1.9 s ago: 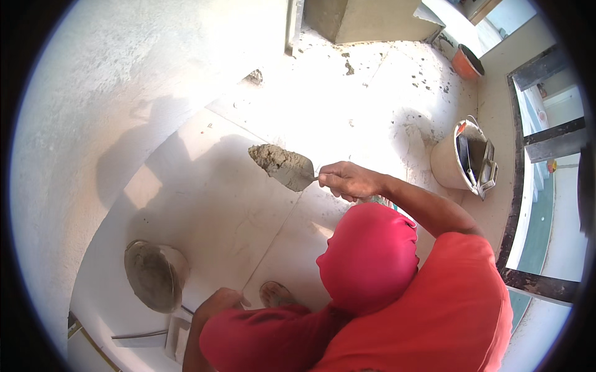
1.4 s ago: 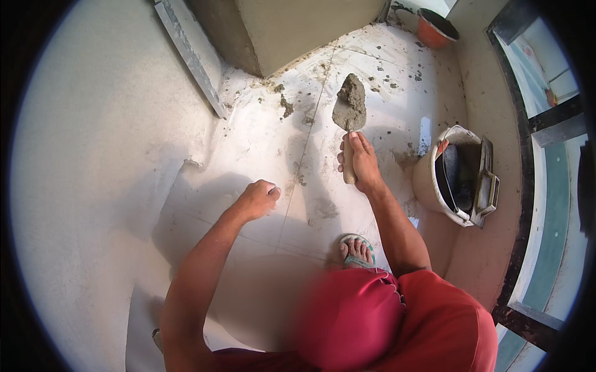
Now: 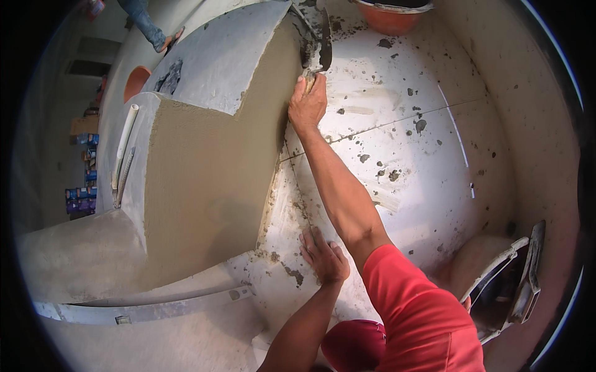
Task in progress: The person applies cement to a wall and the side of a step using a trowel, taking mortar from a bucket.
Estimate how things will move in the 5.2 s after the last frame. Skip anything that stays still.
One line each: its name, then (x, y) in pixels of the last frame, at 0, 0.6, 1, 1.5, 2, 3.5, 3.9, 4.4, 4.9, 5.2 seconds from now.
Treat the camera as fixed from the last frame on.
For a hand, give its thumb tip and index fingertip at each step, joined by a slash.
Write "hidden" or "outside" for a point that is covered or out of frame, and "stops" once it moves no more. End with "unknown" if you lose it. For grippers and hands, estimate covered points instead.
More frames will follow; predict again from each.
pointed trowel with wooden handle: (322, 54) (309, 81) (302, 68) (306, 62) (304, 56) (305, 88) (294, 83) (311, 68) (285, 60) (290, 146)
right hand: (305, 76)/(317, 74) (319, 95)/(304, 99) (310, 77)/(298, 81) (314, 70)/(303, 78) (309, 64)/(298, 74) (317, 94)/(304, 103) (302, 91)/(289, 101) (320, 77)/(307, 84) (295, 61)/(281, 69) (311, 163)/(283, 169)

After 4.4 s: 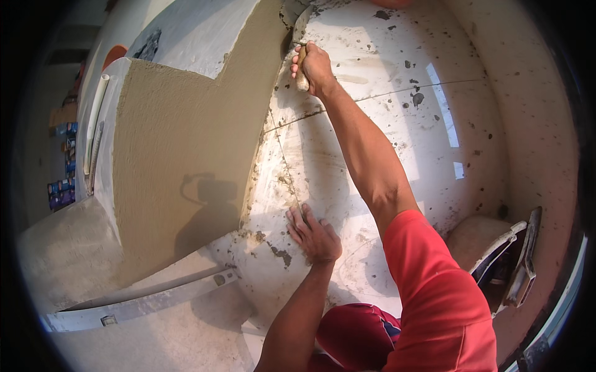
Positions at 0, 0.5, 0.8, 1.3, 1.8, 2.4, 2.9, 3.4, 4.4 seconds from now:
pointed trowel with wooden handle: (300, 33) (274, 22) (281, 109) (281, 364) outside outside outside outside (320, 320)
left hand: (323, 222)/(303, 206) (322, 222)/(301, 208) (331, 216)/(305, 204) (350, 303)/(347, 297) (362, 370)/(366, 368) outside outside (324, 370)/outside (315, 363)/(312, 359)
right hand: (309, 43)/(295, 50) (285, 22)/(269, 31) (305, 129)/(271, 138) outside/(295, 360) outside outside outside outside (346, 331)/(346, 320)

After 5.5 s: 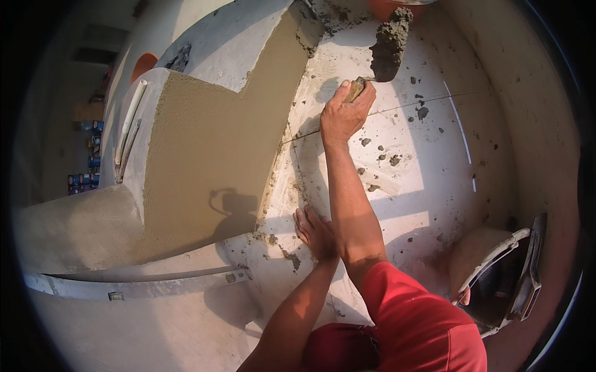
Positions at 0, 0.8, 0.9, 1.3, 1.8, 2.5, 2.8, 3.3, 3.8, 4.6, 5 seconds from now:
pointed trowel with wooden handle: (384, 63) (302, 56) (304, 52) (307, 61) (305, 37) (293, 35) (298, 41) (312, 55) (308, 53) (291, 47) (308, 71)
right hand: (344, 83)/(362, 80) (305, 71)/(306, 75) (306, 65)/(307, 69) (318, 71)/(306, 79) (311, 47)/(297, 55) (298, 42)/(287, 53) (301, 54)/(289, 67) (324, 63)/(310, 70) (319, 59)/(307, 72) (300, 57)/(291, 75) (321, 82)/(307, 93)

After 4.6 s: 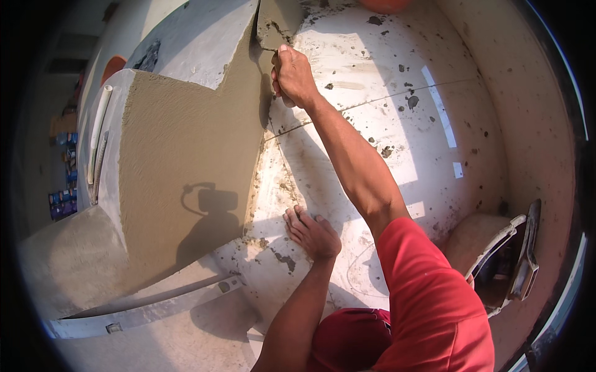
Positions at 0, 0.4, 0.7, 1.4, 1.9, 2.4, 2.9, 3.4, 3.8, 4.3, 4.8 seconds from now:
pointed trowel with wooden handle: (275, 35) (292, 61) (285, 60) (274, 79) (297, 32) (285, 12) (298, 46) (280, 32) (227, 166) (289, 328) outside
left hand: (320, 218)/(297, 208) (319, 218)/(297, 208) (320, 218)/(297, 208) (317, 218)/(295, 209) (318, 217)/(298, 207) (321, 217)/(299, 206) (320, 218)/(298, 207) (318, 217)/(297, 207) (313, 214)/(295, 207) (342, 321)/(338, 317) (371, 369)/(377, 366)
right hand: (285, 46)/(275, 66) (306, 72)/(291, 85) (299, 69)/(285, 82) (290, 86)/(281, 105) (307, 34)/(297, 48) (295, 17)/(288, 35) (311, 51)/(300, 65) (284, 42)/(275, 60) (264, 180)/(244, 202) (316, 341)/(312, 340) outside/(328, 371)

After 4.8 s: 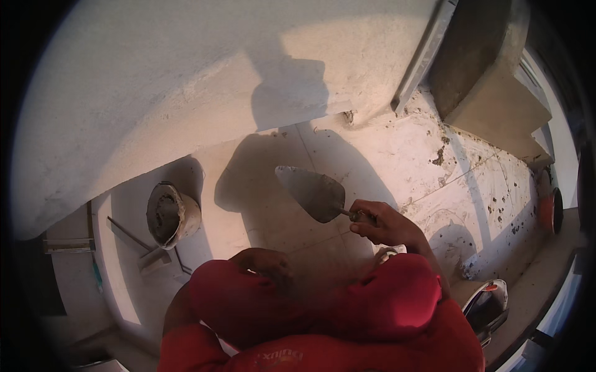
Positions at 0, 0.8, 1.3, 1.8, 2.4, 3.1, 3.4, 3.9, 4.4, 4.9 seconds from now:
pointed trowel with wooden handle: (322, 199) (166, 197) (178, 213) (189, 219) (435, 187) (520, 210) (525, 167) (516, 168) (516, 156) (511, 158)
left hand: (287, 280)/(287, 286) (291, 285)/(299, 291) (288, 279)/(297, 285) (292, 277)/(299, 284) (309, 208)/(304, 215) (451, 188)/(462, 176) (446, 193)/(449, 181) (454, 188)/(460, 178) stops
right hand: (349, 228)/(352, 222) (182, 195)/(183, 192) (180, 216)/(189, 204) (207, 226)/(216, 219) (427, 213)/(425, 219) (512, 197)/(507, 199) (515, 153)/(516, 162) (511, 173)/(503, 167) (512, 163)/(505, 155) (509, 167)/(503, 160)

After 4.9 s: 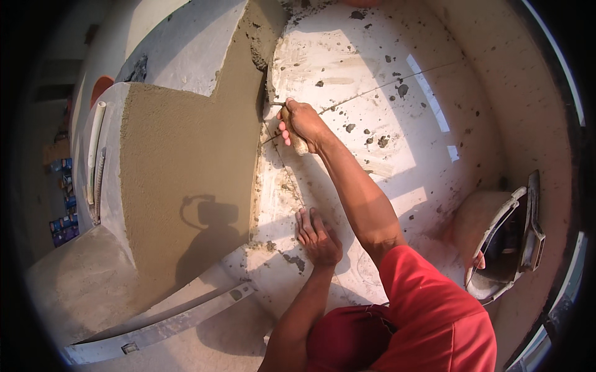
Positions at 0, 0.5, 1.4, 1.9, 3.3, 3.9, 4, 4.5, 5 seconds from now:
pointed trowel with wooden handle: (272, 92) (262, 62) (252, 95) (261, 86) (277, 72) (258, 78) (254, 80) (288, 54) (273, 52)
right hand: (290, 97)/(279, 114) (282, 69)/(270, 87) (272, 101)/(260, 125) (276, 94)/(264, 111) (290, 81)/(277, 97) (269, 84)/(260, 107) (266, 88)/(256, 113) (302, 64)/(288, 77) (284, 58)/(271, 74)

